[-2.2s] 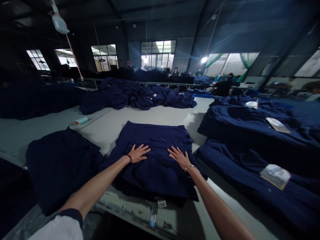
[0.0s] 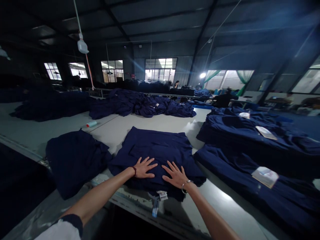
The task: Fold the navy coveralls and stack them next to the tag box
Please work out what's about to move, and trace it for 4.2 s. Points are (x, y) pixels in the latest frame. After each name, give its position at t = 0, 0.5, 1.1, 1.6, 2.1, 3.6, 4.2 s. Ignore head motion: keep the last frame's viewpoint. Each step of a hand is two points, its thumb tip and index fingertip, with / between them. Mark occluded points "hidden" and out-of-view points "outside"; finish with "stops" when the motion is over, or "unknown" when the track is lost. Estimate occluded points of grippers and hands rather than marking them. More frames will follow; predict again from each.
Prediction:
navy coveralls with hang tags: (158, 160) (158, 160) (158, 160) (158, 160) (158, 157) (161, 174) (162, 161)
left hand: (154, 176)/(158, 165) (157, 151)/(157, 146) (157, 142)/(156, 138) (157, 137)/(156, 134) (151, 131)/(153, 132) (142, 179)/(151, 179) (149, 166)/(155, 165)
right hand: (163, 175)/(162, 166) (162, 151)/(161, 146) (160, 143)/(161, 140) (162, 138)/(162, 136) (168, 133)/(165, 132) (179, 186)/(167, 180) (175, 171)/(170, 167)

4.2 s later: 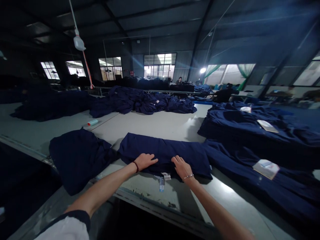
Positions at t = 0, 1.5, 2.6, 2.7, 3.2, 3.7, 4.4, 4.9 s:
navy coveralls with hang tags: (164, 157) (165, 163) (165, 163) (165, 163) (165, 161) (167, 152) (167, 172) (167, 169)
left hand: (152, 162)/(157, 160) (156, 145)/(152, 140) (148, 149)/(143, 143) (152, 153)/(149, 147) (149, 178)/(156, 171) (152, 147)/(159, 145) (152, 142)/(160, 143) (159, 144)/(162, 143)
right hand: (178, 166)/(172, 162) (172, 149)/(172, 144) (181, 153)/(185, 148) (178, 157)/(179, 151) (180, 181)/(174, 171) (183, 152)/(177, 148) (181, 143)/(176, 144) (177, 146)/(175, 145)

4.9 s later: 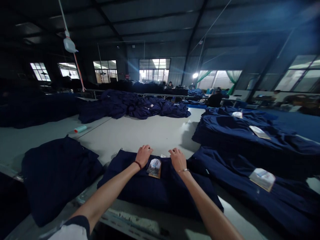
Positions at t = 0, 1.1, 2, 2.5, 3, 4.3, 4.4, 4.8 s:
left hand: (151, 154)/(154, 153) (159, 167)/(155, 161) (154, 160)/(159, 161) (154, 160)/(160, 155) (156, 164)/(157, 158) (158, 171)/(158, 166) (158, 177)/(160, 174) (159, 182)/(161, 172)
right hand: (171, 156)/(168, 154) (169, 163)/(167, 156) (174, 164)/(164, 162) (169, 166)/(160, 163) (168, 165)/(161, 160) (174, 176)/(173, 168) (175, 180)/(174, 174) (177, 181)/(178, 173)

